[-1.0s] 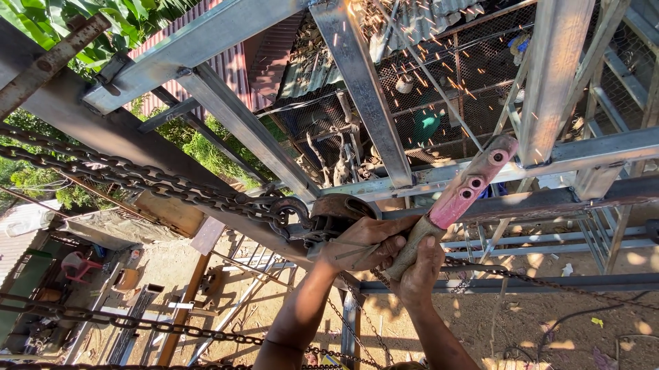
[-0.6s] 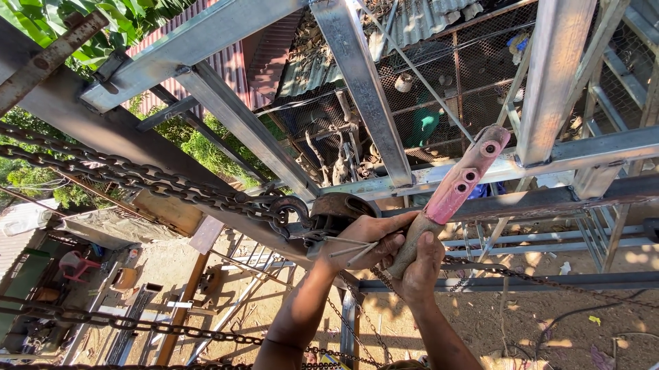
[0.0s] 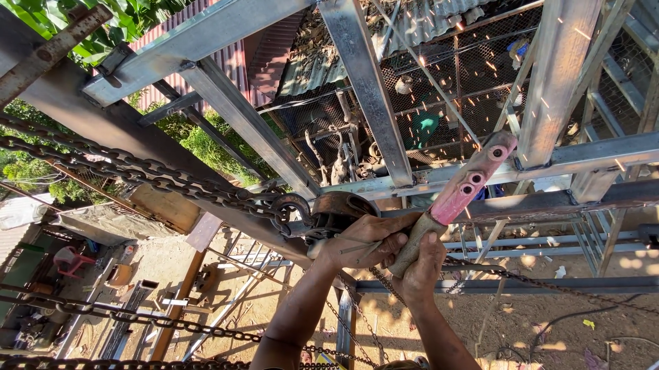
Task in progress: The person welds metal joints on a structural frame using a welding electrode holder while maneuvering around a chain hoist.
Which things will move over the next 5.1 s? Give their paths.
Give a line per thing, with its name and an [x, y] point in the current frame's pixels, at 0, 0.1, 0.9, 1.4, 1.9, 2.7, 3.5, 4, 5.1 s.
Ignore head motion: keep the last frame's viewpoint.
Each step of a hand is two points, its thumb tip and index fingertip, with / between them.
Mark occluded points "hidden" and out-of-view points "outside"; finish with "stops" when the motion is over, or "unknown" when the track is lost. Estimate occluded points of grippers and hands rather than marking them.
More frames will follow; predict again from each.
pink welding electrode holder: [461, 192] [461, 191] [460, 191] [457, 188] [465, 200] [459, 187] [460, 187] [474, 194] [449, 256]
bunch of spare welding rods: [356, 248] [356, 247] [355, 249] [355, 248] [359, 250] [353, 248] [353, 249] [347, 250] [304, 279]
left hand: [403, 240]/[422, 210] [402, 239]/[420, 209] [401, 240]/[422, 210] [400, 238]/[418, 206] [403, 240]/[423, 213] [398, 237]/[417, 205] [398, 229]/[417, 204] [390, 230]/[410, 206] [317, 262]/[334, 279]
right hand: [432, 236]/[409, 244] [431, 234]/[408, 239] [430, 236]/[408, 241] [430, 232]/[409, 232] [431, 240]/[403, 244] [430, 233]/[409, 232] [432, 227]/[410, 229] [444, 241]/[421, 237] outside

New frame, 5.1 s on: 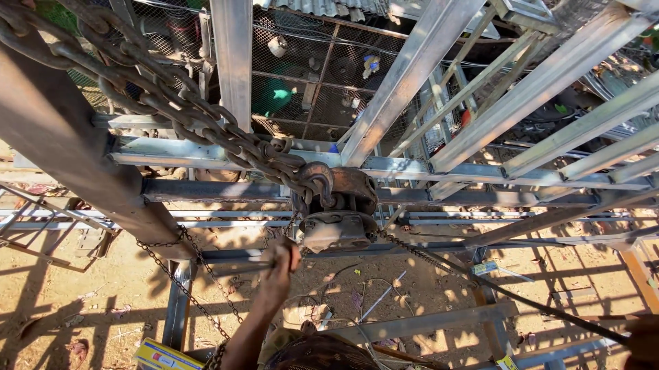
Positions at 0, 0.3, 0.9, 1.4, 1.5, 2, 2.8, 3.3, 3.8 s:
pink welding electrode holder: [493, 253] [488, 269] [427, 188] [422, 167] [422, 164] [425, 161] [418, 160] [418, 162] [421, 155]
bunch of spare welding rods: [257, 267] [213, 202] [187, 149] [204, 153] [203, 153] [205, 156] [221, 160] stops
left hand: [281, 245]/[298, 265] [273, 198]/[279, 189] [259, 167]/[269, 139] [256, 174]/[270, 152] [256, 174]/[269, 154] [258, 172]/[279, 155] [258, 159]/[272, 142] stops
right hand: [643, 315]/[625, 301] [477, 309]/[512, 292] [433, 233]/[469, 218] [430, 214]/[461, 197] [429, 212]/[461, 192] [431, 213]/[466, 188] [420, 216]/[454, 198] [417, 221]/[451, 202] [419, 211]/[453, 194]

